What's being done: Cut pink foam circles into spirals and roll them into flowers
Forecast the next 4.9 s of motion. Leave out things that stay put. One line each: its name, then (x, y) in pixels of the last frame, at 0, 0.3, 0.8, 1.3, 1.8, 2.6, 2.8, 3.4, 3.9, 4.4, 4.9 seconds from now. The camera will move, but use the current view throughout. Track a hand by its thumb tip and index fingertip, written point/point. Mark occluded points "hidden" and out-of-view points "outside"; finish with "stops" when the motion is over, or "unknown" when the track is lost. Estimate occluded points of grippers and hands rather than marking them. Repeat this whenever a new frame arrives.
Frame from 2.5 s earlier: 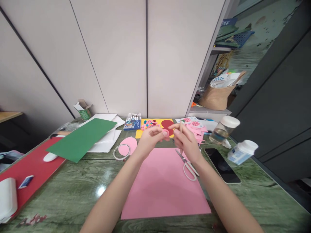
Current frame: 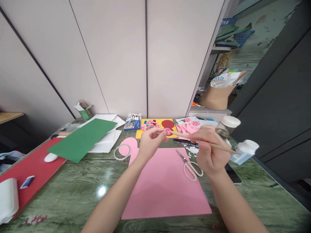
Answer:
small rolled pink flower: (168, 132) (168, 132) (168, 131) (165, 129) (166, 130) (163, 128) stops
pointed wooden stick: (203, 142) (202, 143) (198, 145) (187, 147) (191, 146) (181, 148) (181, 148) (180, 142) (180, 147) (180, 148) (182, 141)
left hand: (168, 131)/(170, 132) (169, 131)/(170, 132) (169, 132)/(169, 132) (166, 129)/(166, 130) (167, 131)/(167, 130) (163, 130)/(165, 129) stops
right hand: (201, 142)/(188, 140) (198, 143)/(186, 139) (192, 146)/(183, 142) (180, 143)/(176, 141) (179, 138)/(182, 145) (177, 144)/(170, 141) (176, 144)/(171, 140) (178, 141)/(171, 138) (176, 143)/(169, 140) (174, 142)/(172, 141) (177, 140)/(173, 137)

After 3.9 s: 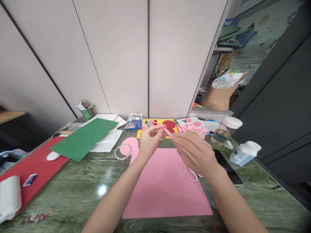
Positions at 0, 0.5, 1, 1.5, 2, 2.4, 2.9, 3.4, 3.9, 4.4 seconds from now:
small rolled pink flower: (163, 128) (164, 128) (165, 127) (163, 128) (164, 128) (163, 127) (162, 127) (164, 129) (172, 132) (167, 130)
pointed wooden stick: (181, 148) (182, 148) (183, 141) (181, 148) (182, 150) (181, 140) (181, 147) (182, 149) (189, 151) (183, 151)
left hand: (164, 130)/(166, 128) (165, 130)/(167, 128) (166, 131)/(167, 128) (164, 130)/(166, 127) (165, 131)/(167, 129) (164, 130)/(166, 126) (163, 129)/(165, 128) (165, 131)/(167, 130) (173, 134)/(174, 135) (168, 132)/(169, 133)
right hand: (178, 144)/(170, 140) (176, 143)/(174, 141) (178, 140)/(175, 137) (179, 143)/(169, 140) (175, 144)/(176, 145) (177, 140)/(173, 138) (177, 143)/(169, 141) (175, 143)/(174, 143) (180, 144)/(189, 153) (175, 143)/(175, 141)

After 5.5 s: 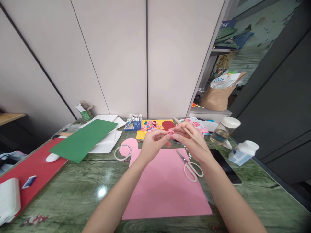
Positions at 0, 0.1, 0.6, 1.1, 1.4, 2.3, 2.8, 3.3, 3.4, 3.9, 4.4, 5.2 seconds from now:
small rolled pink flower: (171, 133) (171, 133) (171, 134) (170, 136) (170, 138) (172, 138) (172, 137) (173, 141) (174, 142) (174, 140) (171, 140) (171, 134)
pointed wooden stick: (189, 133) (190, 134) (191, 135) (187, 137) (187, 139) (199, 146) (193, 136) (190, 140) (192, 141) (191, 136) (184, 137) (186, 135)
left hand: (172, 135)/(172, 137) (173, 136)/(173, 137) (172, 138)/(172, 139) (171, 139)/(171, 138) (171, 141)/(171, 142) (173, 142)/(174, 138) (173, 141)/(174, 140) (164, 148)/(176, 144) (164, 149)/(177, 145) (171, 144)/(176, 143) (171, 140)/(170, 149) (170, 135)/(171, 135)
right hand: (174, 135)/(177, 130) (174, 135)/(178, 131) (173, 137)/(178, 132) (172, 139)/(175, 135) (172, 143)/(175, 137) (174, 141)/(183, 140) (174, 141)/(179, 131) (173, 144)/(180, 141) (174, 145)/(182, 143) (174, 143)/(183, 138) (174, 139)/(175, 139) (171, 137)/(176, 135)

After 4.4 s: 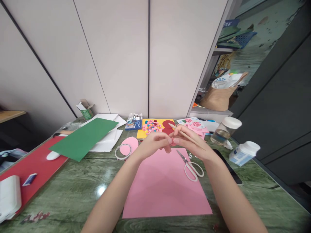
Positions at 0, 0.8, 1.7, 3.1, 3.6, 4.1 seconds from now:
small rolled pink flower: (173, 140) (173, 133) (167, 130) (168, 129) (167, 129) (165, 131)
pointed wooden stick: (187, 137) (188, 135) (178, 129) (180, 131) (179, 136) (174, 136)
left hand: (173, 139)/(172, 149) (172, 135)/(173, 134) (167, 130)/(169, 134) (169, 129)/(170, 131) (169, 130)/(169, 130) (167, 131)/(166, 131)
right hand: (176, 139)/(177, 138) (173, 137)/(178, 134) (168, 130)/(175, 130) (167, 131)/(173, 129) (166, 130)/(165, 128) (165, 132)/(161, 130)

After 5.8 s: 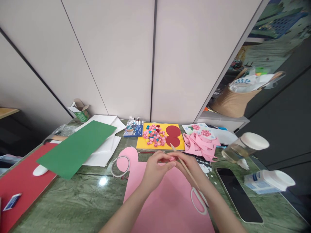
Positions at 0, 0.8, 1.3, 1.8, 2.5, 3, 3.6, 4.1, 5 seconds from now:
small rolled pink flower: (172, 159) (172, 162) (170, 161) (149, 151) (151, 146) (151, 145) (151, 141) (152, 134) hidden
pointed wooden stick: (188, 172) (191, 171) (188, 167) (174, 194) stops
white-handled scissors: (196, 195) (196, 195) (196, 195) (196, 195) (196, 195) (196, 195) (196, 195) (196, 195) (194, 185)
left hand: (175, 162)/(174, 161) (172, 163)/(176, 166) (169, 158)/(170, 162) (149, 149)/(149, 151) (154, 146)/(154, 145) (152, 144)/(152, 144) (154, 141)/(152, 138) (155, 135)/(154, 132) (141, 163)/(144, 157)
right hand: (172, 162)/(167, 156) (173, 165)/(170, 157) (175, 166)/(173, 158) (193, 192)/(183, 182) (255, 200)/(252, 204) (245, 201)/(248, 199) (218, 195)/(216, 187) (171, 210)/(164, 202) (188, 195)/(186, 184)

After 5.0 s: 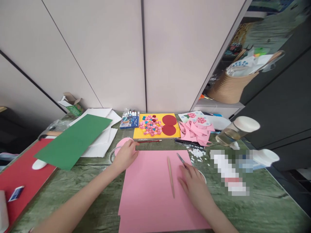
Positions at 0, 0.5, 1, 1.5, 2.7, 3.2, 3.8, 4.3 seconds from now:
white-handled scissors: (187, 167) (186, 171) (186, 171) (187, 171) (200, 193) (203, 186) (205, 180) (188, 164)
thin white tape ring: (118, 155) (111, 158) (102, 168) stops
pink foam circle: (123, 145) (123, 145) (125, 150) (125, 149) (138, 160) (159, 197) (165, 183) (164, 166)
left hand: (137, 152)/(140, 146) (119, 164)/(124, 159) (121, 152)/(122, 146) (124, 147)/(120, 141) (134, 151)/(134, 148) (153, 176)/(151, 166) (161, 173)/(163, 165) (162, 170)/(159, 155)
right hand: (182, 177)/(180, 168) (191, 178)/(189, 171) (192, 177)/(192, 172) (191, 177)/(192, 172) (193, 189)/(185, 178) unknown

